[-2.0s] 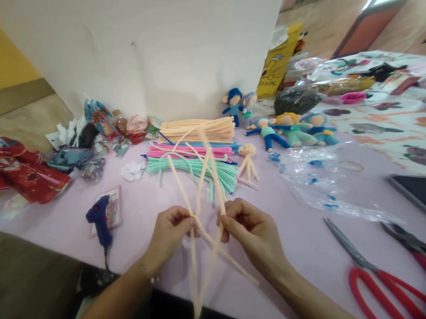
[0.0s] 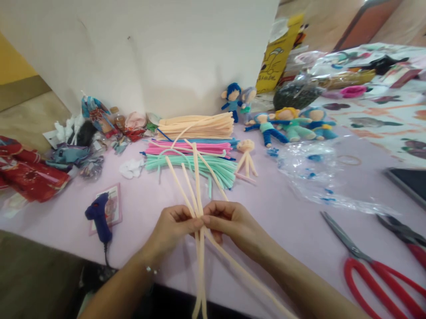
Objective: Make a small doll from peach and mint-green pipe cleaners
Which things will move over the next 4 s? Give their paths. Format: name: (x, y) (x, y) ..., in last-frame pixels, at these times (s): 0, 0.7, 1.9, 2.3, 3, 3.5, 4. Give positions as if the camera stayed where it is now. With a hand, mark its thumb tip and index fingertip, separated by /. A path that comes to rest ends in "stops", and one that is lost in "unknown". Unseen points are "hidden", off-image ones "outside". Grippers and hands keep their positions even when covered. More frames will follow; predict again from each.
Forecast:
bunch of peach pipe cleaners: (201, 222) (190, 210) (187, 206) (185, 205) (188, 209) (198, 223) (200, 222)
left hand: (207, 217)/(198, 223) (191, 201)/(186, 208) (187, 197)/(181, 206) (187, 197)/(180, 205) (191, 203)/(183, 209) (204, 218)/(196, 222) (206, 220)/(197, 220)
right hand: (197, 215)/(202, 219) (195, 223)/(205, 227) (197, 219)/(199, 227) (197, 225)/(204, 233) (204, 231)/(208, 236) (195, 227)/(202, 222) (192, 222)/(206, 223)

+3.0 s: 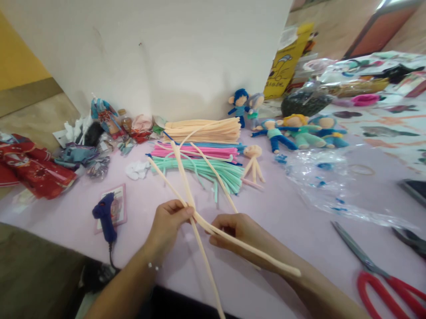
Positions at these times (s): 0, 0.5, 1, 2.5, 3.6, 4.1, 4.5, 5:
bunch of peach pipe cleaners: (194, 213) (205, 227) (206, 227) (201, 223) (208, 228) (211, 230) stops
left hand: (198, 207)/(190, 213) (210, 222)/(202, 227) (212, 225)/(203, 225) (201, 216)/(196, 215) (215, 222)/(203, 219) (217, 229)/(206, 221) (214, 231)/(209, 218) (212, 230)/(209, 213)
right hand: (210, 236)/(214, 242) (201, 231)/(208, 227) (199, 227)/(213, 228) (201, 234)/(207, 233) (202, 229)/(213, 232) (208, 227)/(213, 231) (209, 228)/(215, 229) (212, 229)/(218, 231)

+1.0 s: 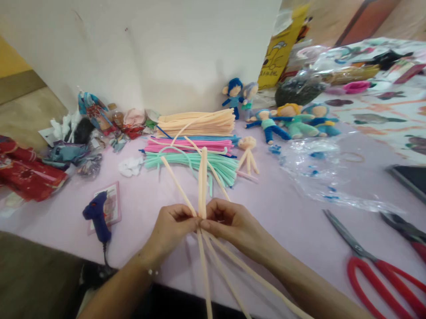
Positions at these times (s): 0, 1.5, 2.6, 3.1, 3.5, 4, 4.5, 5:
left hand: (207, 219)/(198, 219) (196, 211)/(191, 210) (210, 217)/(198, 214) (212, 224)/(200, 215) (209, 226)/(204, 212) (207, 225)/(203, 208) (207, 224)/(206, 217) (201, 222)/(208, 214)
right hand: (193, 222)/(208, 222) (196, 230)/(202, 228) (197, 225)/(208, 226) (203, 222)/(208, 225) stops

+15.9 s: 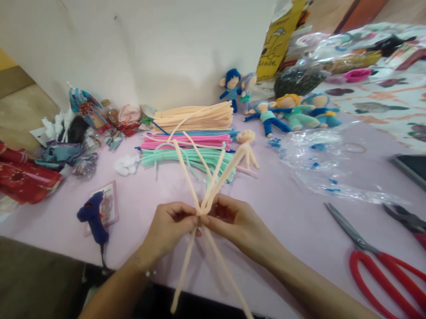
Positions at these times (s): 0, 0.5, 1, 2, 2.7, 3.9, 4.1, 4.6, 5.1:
left hand: (203, 218)/(199, 219) (195, 216)/(197, 219) (200, 216)/(197, 224) (210, 220)/(205, 223) (204, 222)/(200, 228) (204, 218)/(203, 221) (203, 217)/(202, 218) (198, 212)/(197, 212) (205, 215)/(203, 218)
right hand: (195, 216)/(205, 216) (196, 218)/(206, 220) (202, 217)/(204, 220) (200, 213)/(207, 218) (206, 209)/(203, 211) (210, 208)/(205, 209) (209, 206)/(204, 201) (209, 206)/(205, 207) (200, 211)/(207, 219)

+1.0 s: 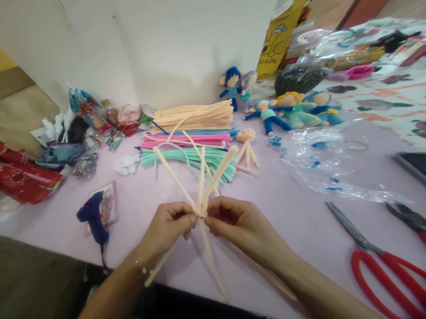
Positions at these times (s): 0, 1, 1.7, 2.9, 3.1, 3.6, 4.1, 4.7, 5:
left hand: (199, 215)/(196, 224) (209, 219)/(204, 222) (203, 221)/(199, 228) (204, 218)/(202, 221) (202, 216)/(202, 217) (197, 212)/(196, 211) (204, 214)/(202, 218) (203, 213)/(200, 208) (200, 208)/(194, 214)
right hand: (201, 216)/(204, 220) (199, 213)/(206, 217) (205, 208)/(203, 210) (209, 207)/(204, 209) (208, 205)/(203, 201) (208, 205)/(204, 206) (199, 211)/(206, 219) (201, 213)/(204, 221) (200, 215)/(205, 221)

